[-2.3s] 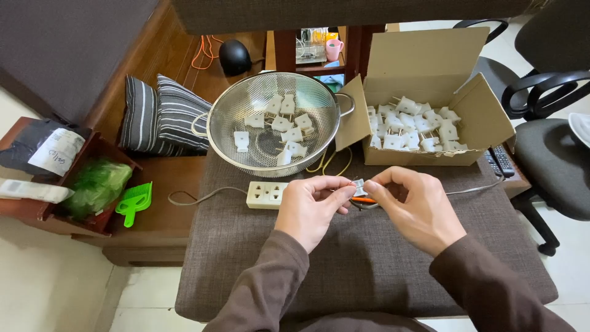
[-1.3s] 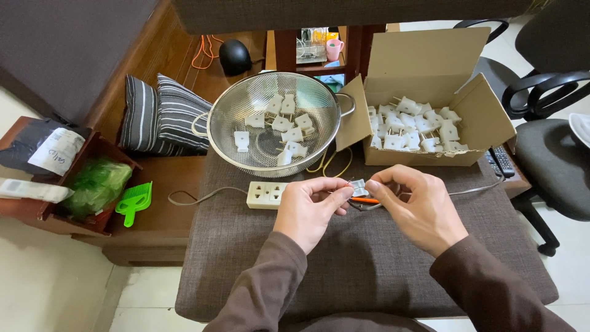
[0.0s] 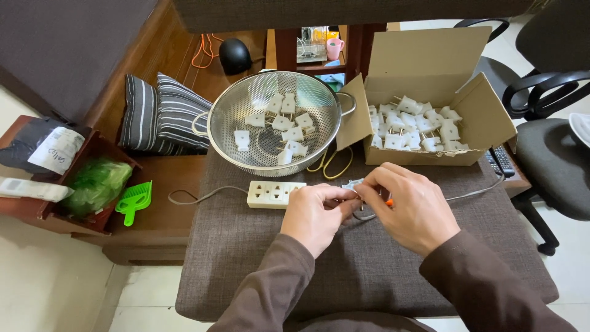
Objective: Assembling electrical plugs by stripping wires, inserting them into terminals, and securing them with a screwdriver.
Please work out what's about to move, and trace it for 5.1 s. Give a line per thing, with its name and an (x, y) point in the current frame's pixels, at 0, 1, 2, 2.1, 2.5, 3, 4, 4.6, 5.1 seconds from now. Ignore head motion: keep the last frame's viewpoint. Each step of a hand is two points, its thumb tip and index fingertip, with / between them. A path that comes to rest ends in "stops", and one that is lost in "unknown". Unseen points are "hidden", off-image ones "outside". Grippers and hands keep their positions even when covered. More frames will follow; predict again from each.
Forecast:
left hand: (359, 204)/(358, 193) (350, 188)/(349, 182) (357, 210)/(359, 202) (360, 208)/(360, 199) (363, 213)/(362, 204) (361, 213)/(361, 203) (366, 211)/(364, 202) (359, 209)/(359, 202) (365, 216)/(364, 207)
right hand: (361, 189)/(366, 197) (364, 198)/(360, 197) (362, 195)/(363, 199) (364, 195)/(365, 199) (364, 194)/(368, 203) (361, 199)/(361, 202) (364, 186)/(376, 206) (363, 192)/(366, 200) (361, 185)/(370, 201)

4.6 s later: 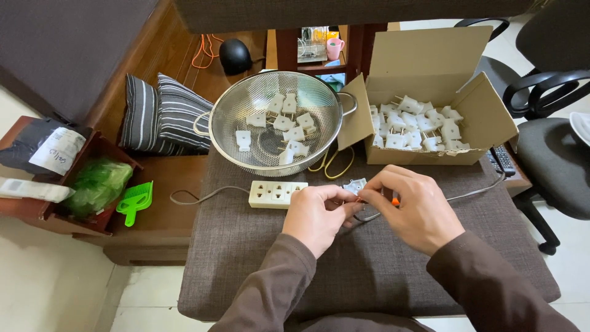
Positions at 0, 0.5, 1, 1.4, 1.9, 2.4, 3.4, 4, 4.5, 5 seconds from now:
brass plug pin: hidden hidden (351, 178) (352, 181) (352, 181) (334, 186) (338, 95) (325, 93) (315, 82) (341, 83)
grey electrical cord: (454, 197) (447, 201) (435, 193) (442, 199) (447, 193) (452, 197) (486, 176) (487, 168) (486, 163) (485, 157)
left hand: (360, 208)/(361, 201) (366, 215)/(365, 206) (347, 183)/(341, 177) (351, 188)/(346, 180) (350, 190)/(345, 181) (332, 189)/(333, 174) (344, 102)/(344, 86) (334, 99)/(330, 86) (321, 85)/(317, 75) (338, 82)/(335, 76)
right hand: (364, 191)/(367, 200) (362, 184)/(371, 200) (350, 201)/(347, 195) (362, 202)/(353, 197) (370, 191)/(364, 198) (372, 195)/(365, 202) (370, 155)/(362, 168) (369, 127)/(365, 142) (368, 111)/(365, 124) (363, 112)/(358, 128)

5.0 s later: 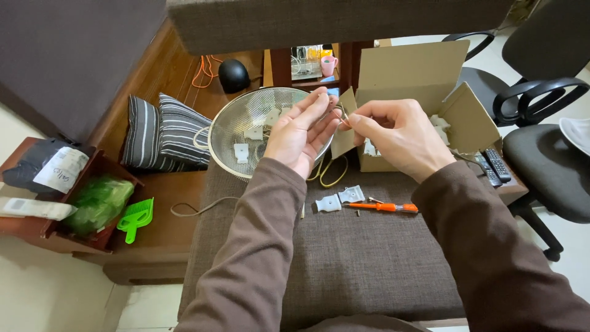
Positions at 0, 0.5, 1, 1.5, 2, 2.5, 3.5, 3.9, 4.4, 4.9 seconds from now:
brass plug pin: (330, 96) (332, 99) (333, 103) (332, 104) (328, 102) (328, 98) (340, 102) stops
grey electrical cord: (463, 158) (463, 158) (461, 158) (458, 156) (450, 153) (455, 160) (368, 147) stops
left hand: (326, 95)/(324, 90) (331, 99)/(330, 93) (334, 104)/(332, 95) (336, 106)/(335, 103) (335, 106)/(337, 107) (334, 105)/(338, 105) (344, 109)/(349, 109) stops
right hand: (350, 120)/(346, 136) (354, 124)/(352, 139) (353, 127)/(349, 141) (352, 131)/(345, 139) (350, 131)/(345, 132) (350, 126)/(344, 130) (351, 109)/(349, 104) (353, 108)/(354, 108) stops

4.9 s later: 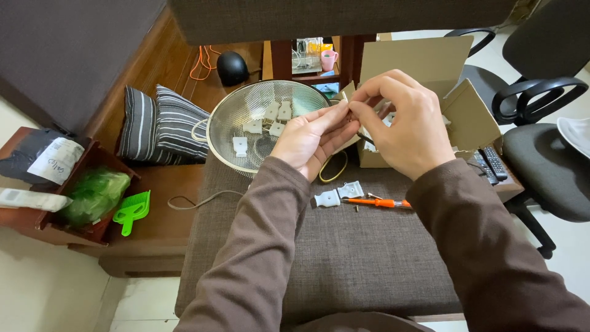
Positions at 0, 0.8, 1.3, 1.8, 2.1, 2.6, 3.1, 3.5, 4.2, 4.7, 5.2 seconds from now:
orange screwdriver: (381, 203) (381, 203) (381, 203) (381, 203) (381, 203) (381, 203) (381, 203) (382, 206) (425, 59) (409, 83) (401, 99)
brass plug pin: (345, 97) (349, 100) (350, 100) (350, 100) (348, 99) (336, 98) (334, 97) (332, 96) stops
grey electrical cord: (369, 140) (370, 143) (370, 143) (370, 143) (369, 142) (381, 149) (407, 148) stops
left hand: (347, 102)/(352, 105) (349, 107)/(354, 108) (349, 106)/(354, 109) (349, 106)/(353, 108) (349, 105)/(353, 108) (338, 104)/(342, 105) (335, 103)/(337, 105) (333, 104)/(337, 104) stops
right hand: (355, 105)/(357, 104) (358, 103)/(361, 107) (357, 105)/(362, 110) (356, 104)/(361, 109) (354, 105)/(360, 109) (379, 116)/(384, 131) (382, 214)/(381, 200) (382, 213)/(384, 204) (434, 82)/(421, 54) (419, 71)/(426, 85) (406, 90)/(412, 103)

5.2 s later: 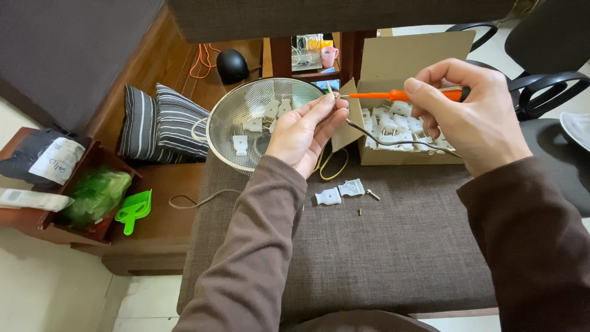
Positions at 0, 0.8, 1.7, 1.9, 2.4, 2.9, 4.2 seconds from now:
left hand: (329, 99)/(337, 97) (336, 105)/(342, 103) (334, 99)/(338, 99) (334, 95)/(339, 94) (334, 89)/(339, 88) (333, 89)/(337, 85) (333, 94)/(335, 90)
right hand: (407, 85)/(414, 99) (419, 85)/(429, 82) (408, 80)/(418, 95) (400, 92)/(415, 90) (402, 91)/(408, 88) (401, 81)/(409, 96) (398, 82)/(408, 113)

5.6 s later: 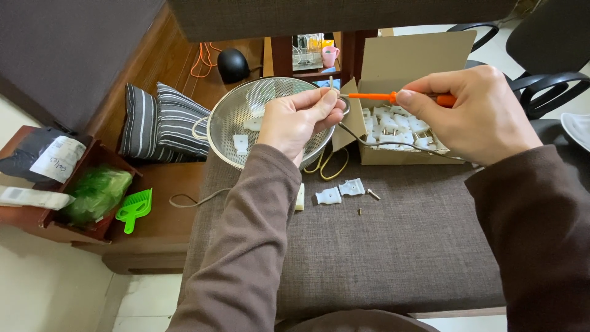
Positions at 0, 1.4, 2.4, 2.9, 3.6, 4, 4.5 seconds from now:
orange screwdriver: (396, 98) (392, 108) (411, 187) stops
brass plug pin: (331, 84) (328, 87) (324, 86) (342, 80) (336, 64) (342, 66) (344, 67)
grey electrical cord: (398, 143) (396, 144) (398, 145) (398, 145) (406, 133) (408, 144) (400, 137)
left hand: (337, 96)/(339, 92) (332, 99)/(335, 96) (328, 96)/(331, 93) (345, 94)/(352, 90) (339, 78)/(346, 74) (344, 84)/(352, 78) (346, 84)/(353, 79)
right hand: (401, 95)/(402, 107) (397, 104)/(396, 126) (415, 192)/(417, 183) (410, 143)/(410, 114) (437, 143)/(449, 169) (449, 156)/(486, 190) (446, 169)/(452, 161)

